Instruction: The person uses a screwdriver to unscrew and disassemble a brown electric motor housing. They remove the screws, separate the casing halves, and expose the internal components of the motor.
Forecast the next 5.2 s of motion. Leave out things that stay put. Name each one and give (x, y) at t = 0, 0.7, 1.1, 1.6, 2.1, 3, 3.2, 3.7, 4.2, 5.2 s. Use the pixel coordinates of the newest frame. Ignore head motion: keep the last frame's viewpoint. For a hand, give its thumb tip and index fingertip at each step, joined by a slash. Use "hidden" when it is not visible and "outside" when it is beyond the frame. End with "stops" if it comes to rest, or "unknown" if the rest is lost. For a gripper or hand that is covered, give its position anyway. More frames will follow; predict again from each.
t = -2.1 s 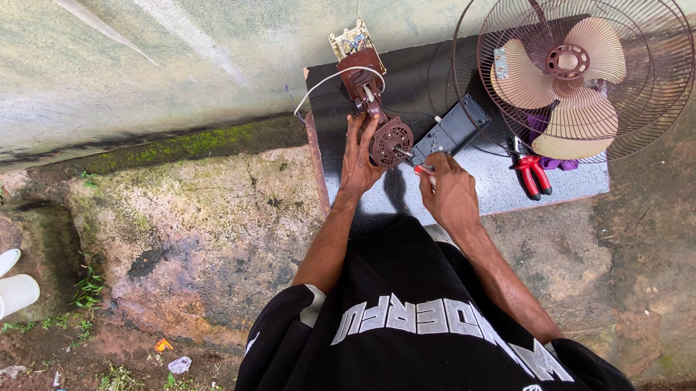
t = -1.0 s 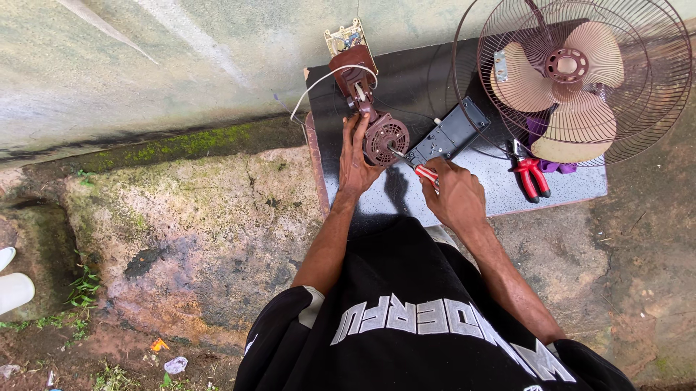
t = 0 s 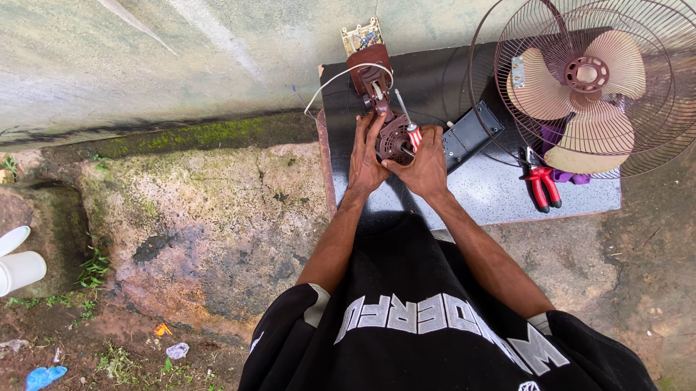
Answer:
red and white handled screwdriver: (410, 124) (420, 137) (409, 125) (405, 124) (406, 127) (411, 124) (410, 124) (412, 126) (419, 126) (416, 132)
round brown vented motor cover: (396, 141) (400, 140) (394, 138) (391, 138) (394, 140) (400, 146) (399, 146) (400, 147) (401, 146) (375, 164)
brown cup-shaped motor casing: hidden hidden hidden hidden hidden (399, 135) (399, 135) (399, 136) (396, 134) (380, 140)
fan motor with brown bracket and circuit board: (376, 89) (377, 85) (378, 86) (376, 88) (380, 87) (388, 91) (388, 91) (388, 92) (387, 93) (372, 105)
left hand: (399, 158)/(381, 114) (405, 157)/(383, 113) (400, 151)/(379, 112) (398, 151)/(379, 112) (399, 151)/(382, 114) (400, 155)/(387, 118) (400, 157)/(388, 120) (400, 159)/(390, 122) (405, 157)/(386, 122) (391, 191)/(354, 135)
right hand: (384, 163)/(416, 133) (388, 167)/(421, 137) (381, 158)/(419, 121) (378, 159)/(417, 123) (382, 158)/(419, 124) (388, 160)/(420, 130) (389, 160)/(419, 128) (391, 160)/(421, 128) (386, 162)/(420, 133) (398, 157)/(403, 152)

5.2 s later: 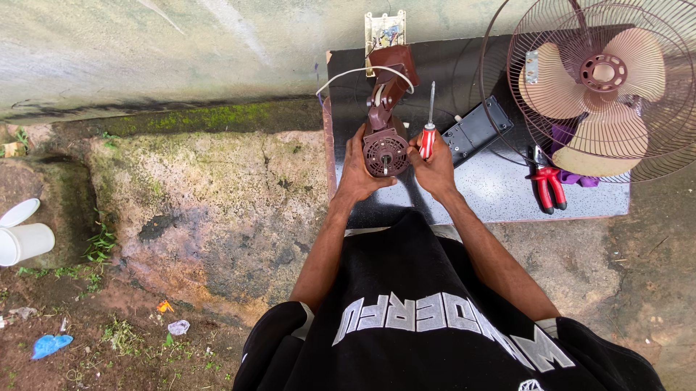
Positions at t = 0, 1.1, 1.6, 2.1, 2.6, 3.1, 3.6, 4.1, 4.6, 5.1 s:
red and white handled screwdriver: (430, 125) (416, 131) (418, 129) (429, 123) (423, 123) (429, 127) (429, 130) (432, 130) stops
round brown vented motor cover: (385, 155) (354, 165) (355, 167) (358, 161) (361, 165) stops
brown cup-shaped motor casing: (391, 130) (379, 142) (380, 142) (389, 141) (385, 137) (389, 137) stops
fan motor with brown bracket and circuit board: (386, 95) (367, 102) (368, 103) (380, 101) (371, 98) (372, 96) (373, 100) (373, 100) (374, 99) (381, 96)
left hand: (398, 184)/(365, 124) (372, 161)/(350, 151) (366, 166)/(357, 150) (359, 165)/(357, 150) (367, 159)/(356, 142) (371, 161)/(354, 143) (369, 156)/(356, 143) (368, 154)/(358, 142) (368, 150)/(361, 139) (365, 146)/(355, 133)
right hand: (408, 150)/(414, 145) (373, 145)/(396, 147) (373, 144)/(395, 147) (383, 140)/(411, 138) (379, 139)/(400, 140) (383, 136)/(400, 145) (385, 139)/(405, 147) (389, 135)/(407, 149) (388, 135)/(398, 149) (389, 136)/(406, 148)

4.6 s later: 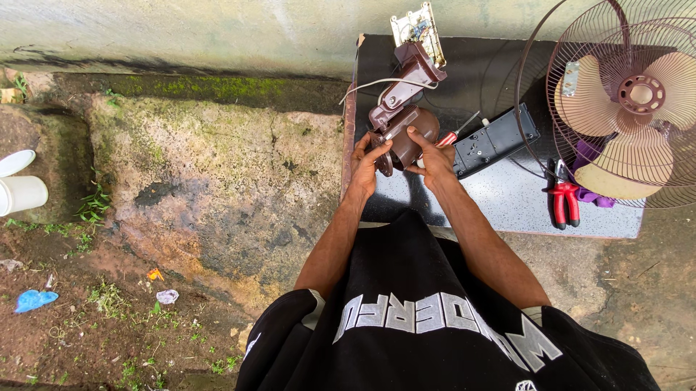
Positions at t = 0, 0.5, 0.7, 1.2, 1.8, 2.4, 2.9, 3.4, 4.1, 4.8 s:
red and white handled screwdriver: (456, 134) (459, 132) (461, 131) (462, 131) (463, 133) (463, 128) (395, 185) (376, 179) (480, 152) (443, 134)
round brown vented motor cover: (382, 157) (383, 156) (379, 154) (384, 155) (385, 152) (388, 153) (387, 149) (393, 148) (388, 153) (388, 152)
brown cup-shaped motor casing: (413, 134) (415, 134) (416, 131) (417, 133) (418, 132) (418, 131) (419, 129) (424, 131) (417, 133) (422, 147)
fan motor with brown bracket and circuit board: (400, 91) (408, 90) (409, 89) (410, 89) (413, 88) (411, 88) (415, 83) (417, 85) (409, 90) (430, 105)
left hand: (388, 143)/(380, 131) (385, 138)/(376, 124) (380, 136)/(380, 130) (383, 134)/(386, 131) (385, 131)/(387, 127) (382, 135)/(380, 129) (382, 127)/(383, 124) (388, 131)/(388, 126) (388, 137)/(385, 131) (406, 155)/(392, 133)
right hand: (411, 130)/(417, 146) (411, 131)/(424, 146) (412, 130)/(421, 145) (411, 128)/(421, 144) (414, 129)/(426, 145) (419, 125)/(439, 141) (382, 189)/(382, 182) (381, 180)/(379, 174) (461, 165)/(469, 162) (412, 147)/(431, 136)

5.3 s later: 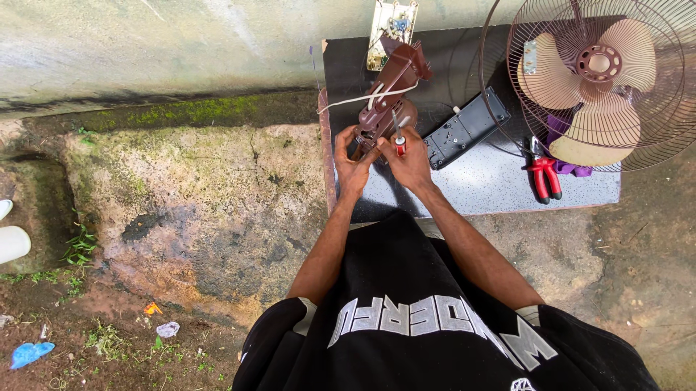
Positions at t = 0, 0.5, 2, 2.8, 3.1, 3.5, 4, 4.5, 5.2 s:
red and white handled screwdriver: (399, 138) (400, 140) (394, 131) (402, 132) (411, 136) (426, 140) stops
round brown vented motor cover: (358, 148) (360, 151) (371, 157) (369, 156) (373, 157) (382, 157) stops
brown cup-shaped motor casing: (401, 117) (399, 126) (383, 132) (388, 123) (391, 122) (394, 122) stops
fan motor with brown bracket and circuit board: (389, 95) (401, 98) (409, 102) (418, 106) (426, 108) (435, 114) stops
left hand: (381, 148)/(358, 128) (388, 159)/(364, 135) (395, 168)/(365, 136) (391, 166)/(369, 136) (392, 168)/(373, 137) (397, 166)/(381, 140) (390, 168)/(381, 141) stops
right hand: (380, 142)/(391, 147) (381, 141)/(395, 136) (371, 137)/(410, 128) (373, 135)/(414, 130) (378, 134)/(418, 128) (391, 138)/(428, 122) (391, 141)/(433, 122) stops

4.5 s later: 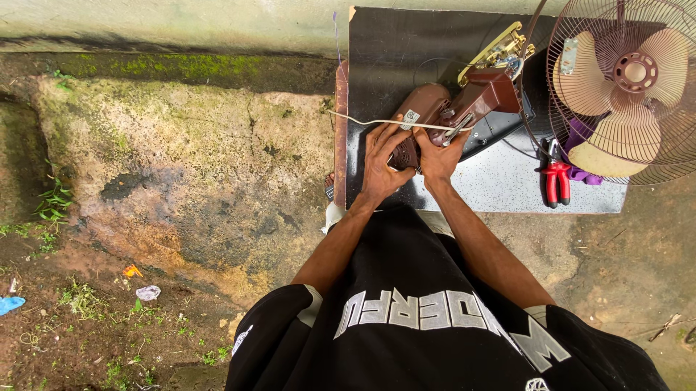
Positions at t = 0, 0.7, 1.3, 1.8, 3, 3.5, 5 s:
red and white handled screwdriver: (454, 134) (455, 132) (454, 132) (452, 132) (433, 120) (434, 124) (452, 115)
round brown vented motor cover: (403, 153) (406, 154) (400, 157) (397, 154) (344, 136) (376, 87) (371, 88)
fan motor with brown bracket and circuit board: (469, 108) (468, 109) (466, 110) (465, 110) (451, 101) (454, 103) (423, 84)
left hand: (408, 168)/(408, 132) (409, 165)/(407, 132) (408, 172)/(407, 135) (411, 167)/(400, 132) (330, 126)/(339, 107) (360, 65)/(353, 67) (389, 134)/(395, 143)
right hand: (416, 128)/(464, 115) (414, 129)/(461, 115) (414, 128)/(461, 115) (413, 129)/(457, 115) (397, 127)/(443, 115) (398, 131)/(441, 116) (417, 144)/(439, 93)

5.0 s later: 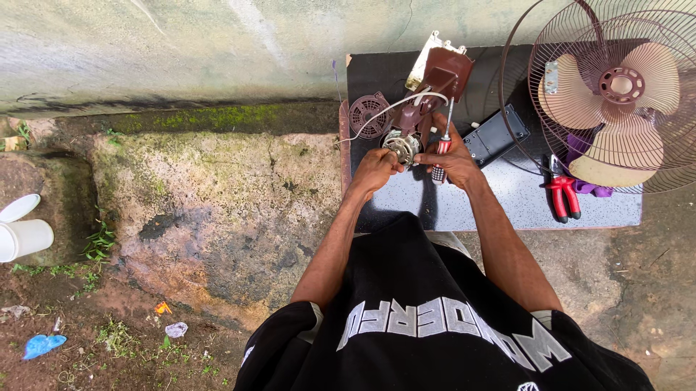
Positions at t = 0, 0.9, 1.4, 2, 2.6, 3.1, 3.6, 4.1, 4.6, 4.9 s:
red and white handled screwdriver: (447, 133) (455, 131) (479, 129) (489, 143) (513, 143) (510, 100) (497, 92) (483, 115) (461, 122) (448, 127)
round brown vented motor cover: (370, 115) (370, 115) (370, 115) (370, 115) (370, 115) (370, 115) (368, 119) (352, 118) (348, 126) (347, 131)
brown cup-shaped motor casing: (427, 133) (447, 133) (472, 117) (490, 128) (521, 125) (525, 74) (493, 76) (494, 67) (462, 135) (462, 135)
fan motor with brown bracket and circuit board: (419, 109) (424, 108) (419, 92) (406, 83) (401, 101) (398, 108) (393, 110) (393, 110) (391, 108) (386, 110)
black rectangular plastic panel: (492, 137) (492, 137) (492, 137) (492, 137) (492, 137) (492, 137) (492, 137) (492, 137) (489, 156) (489, 159)
left hand: (392, 155)/(399, 163) (389, 155)/(395, 166) (390, 137)/(393, 154) (401, 113)/(410, 122) (408, 144)/(413, 149) (402, 160)/(405, 161) (359, 142)/(344, 139) (338, 128)/(334, 135) (338, 137)/(338, 139) (341, 140)/(341, 142)
right hand: (416, 160)/(434, 115) (430, 144)/(434, 127) (457, 138)/(465, 130) (468, 153)/(478, 143) (492, 154)/(501, 142) (488, 109)/(496, 98) (472, 100)/(482, 94) (458, 120)/(471, 115) (392, 152)/(395, 129) (399, 151)/(395, 133)

